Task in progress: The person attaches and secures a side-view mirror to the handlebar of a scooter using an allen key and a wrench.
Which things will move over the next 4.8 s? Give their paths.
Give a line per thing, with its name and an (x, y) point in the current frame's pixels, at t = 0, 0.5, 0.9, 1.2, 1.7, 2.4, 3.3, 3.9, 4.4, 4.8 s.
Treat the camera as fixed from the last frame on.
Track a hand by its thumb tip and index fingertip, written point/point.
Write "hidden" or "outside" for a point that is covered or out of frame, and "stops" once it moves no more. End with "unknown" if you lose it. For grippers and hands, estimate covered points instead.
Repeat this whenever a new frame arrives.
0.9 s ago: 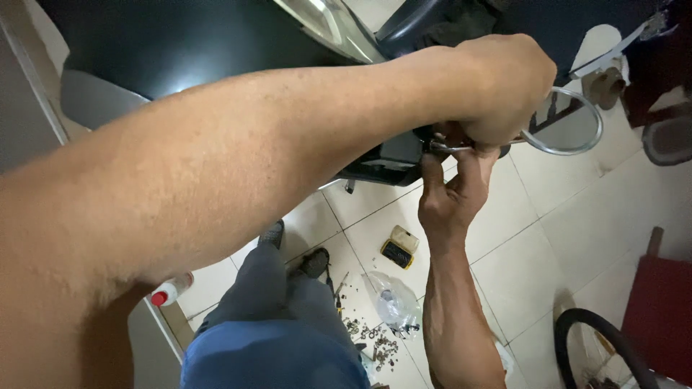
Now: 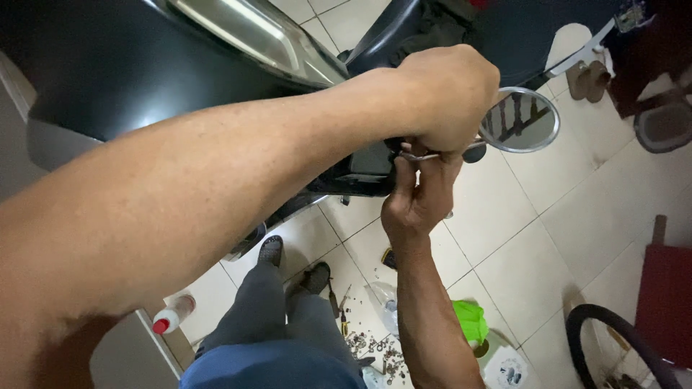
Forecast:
left hand: (419, 141)/(450, 133) (420, 140)/(442, 137) (428, 148)/(443, 138) (414, 143)/(437, 137) (428, 152)/(441, 138) (429, 150)/(437, 142) (426, 144)/(435, 142) (436, 155)/(439, 150) (433, 142)/(436, 146) (433, 137)/(435, 139)
right hand: (406, 159)/(403, 152) (408, 158)/(413, 164) (411, 160)/(414, 154) (405, 160)/(405, 154) (407, 162)/(418, 141) (407, 161)/(415, 142) (406, 161)/(414, 152) (405, 163)/(426, 139) (406, 163)/(412, 154) (404, 165)/(405, 158)

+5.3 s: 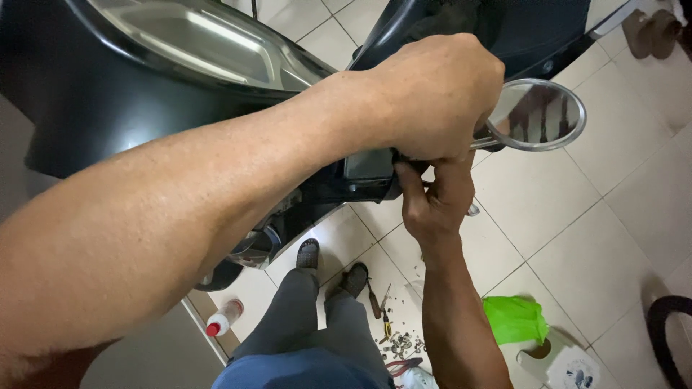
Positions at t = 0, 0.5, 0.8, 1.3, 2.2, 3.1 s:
left hand: (422, 136)/(431, 133) (428, 141)/(432, 149) (430, 139)/(432, 139) (422, 139)/(427, 140) (424, 143)/(426, 138) (423, 133)/(430, 128)
right hand: (407, 165)/(418, 149) (411, 164)/(409, 153) (411, 161)/(412, 162) (407, 164)/(410, 162) (403, 165)/(412, 155) (406, 162)/(415, 155)

